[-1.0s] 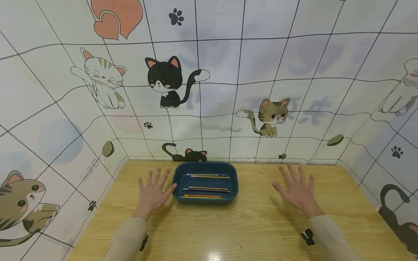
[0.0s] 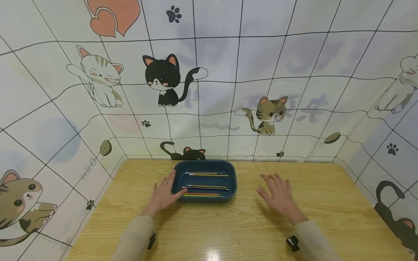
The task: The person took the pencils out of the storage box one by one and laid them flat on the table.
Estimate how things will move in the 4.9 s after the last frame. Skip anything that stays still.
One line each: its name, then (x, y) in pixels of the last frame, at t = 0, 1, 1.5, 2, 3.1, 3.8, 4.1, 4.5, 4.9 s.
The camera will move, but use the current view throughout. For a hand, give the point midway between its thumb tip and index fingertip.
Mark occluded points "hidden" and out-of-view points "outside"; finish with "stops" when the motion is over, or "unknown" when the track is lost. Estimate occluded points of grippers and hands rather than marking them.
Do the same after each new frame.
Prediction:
left hand: (183, 180) (182, 185) (183, 186) stops
right hand: (262, 182) (236, 182) (221, 185) (213, 189) (207, 193) (205, 194) (204, 194) (202, 194) (202, 189)

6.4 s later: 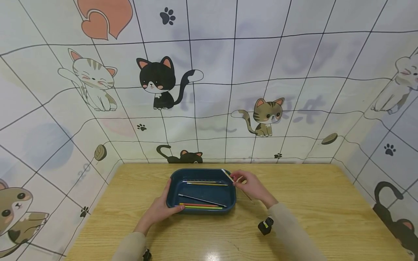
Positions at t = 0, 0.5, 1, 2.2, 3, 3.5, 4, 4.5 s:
cream pencil: (238, 186) (250, 188) (267, 195) (280, 198) stops
right hand: (234, 181) (248, 183) (265, 187) (279, 190) (278, 187) (265, 183) (252, 181) (240, 181)

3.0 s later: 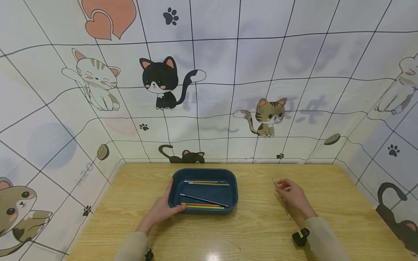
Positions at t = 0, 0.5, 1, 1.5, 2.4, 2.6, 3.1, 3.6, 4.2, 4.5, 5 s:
right hand: (280, 187) (267, 183) (254, 181) (242, 181) (223, 183) (219, 185) (210, 189) (204, 193) (201, 196) stops

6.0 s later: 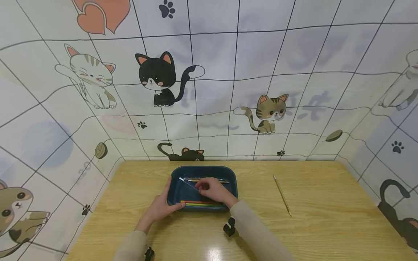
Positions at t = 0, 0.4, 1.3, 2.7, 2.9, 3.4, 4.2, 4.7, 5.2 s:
dark blue pencil: (202, 191) (205, 187) (217, 178) (245, 185) (250, 185) (268, 188) (286, 194) stops
right hand: (200, 190) (202, 184) (216, 173) (244, 180) (250, 181) (268, 183) (285, 187) stops

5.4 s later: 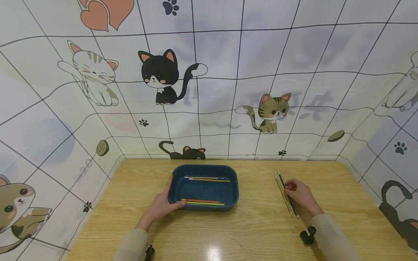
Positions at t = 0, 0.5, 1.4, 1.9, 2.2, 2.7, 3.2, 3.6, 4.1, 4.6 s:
right hand: (288, 188) (288, 188) (279, 183) (257, 179) (247, 178) (234, 181) (220, 186) (211, 189) (202, 198) (200, 201)

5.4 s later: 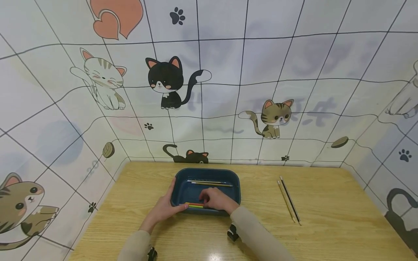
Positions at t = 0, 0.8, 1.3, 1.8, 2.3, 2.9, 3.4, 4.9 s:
red pencil with yellow end: (204, 204) (205, 204) (204, 202) (205, 196) (209, 190) (221, 186) (232, 187) (287, 195)
right hand: (204, 204) (204, 203) (203, 202) (205, 196) (209, 190) (220, 186) (232, 186) (286, 189)

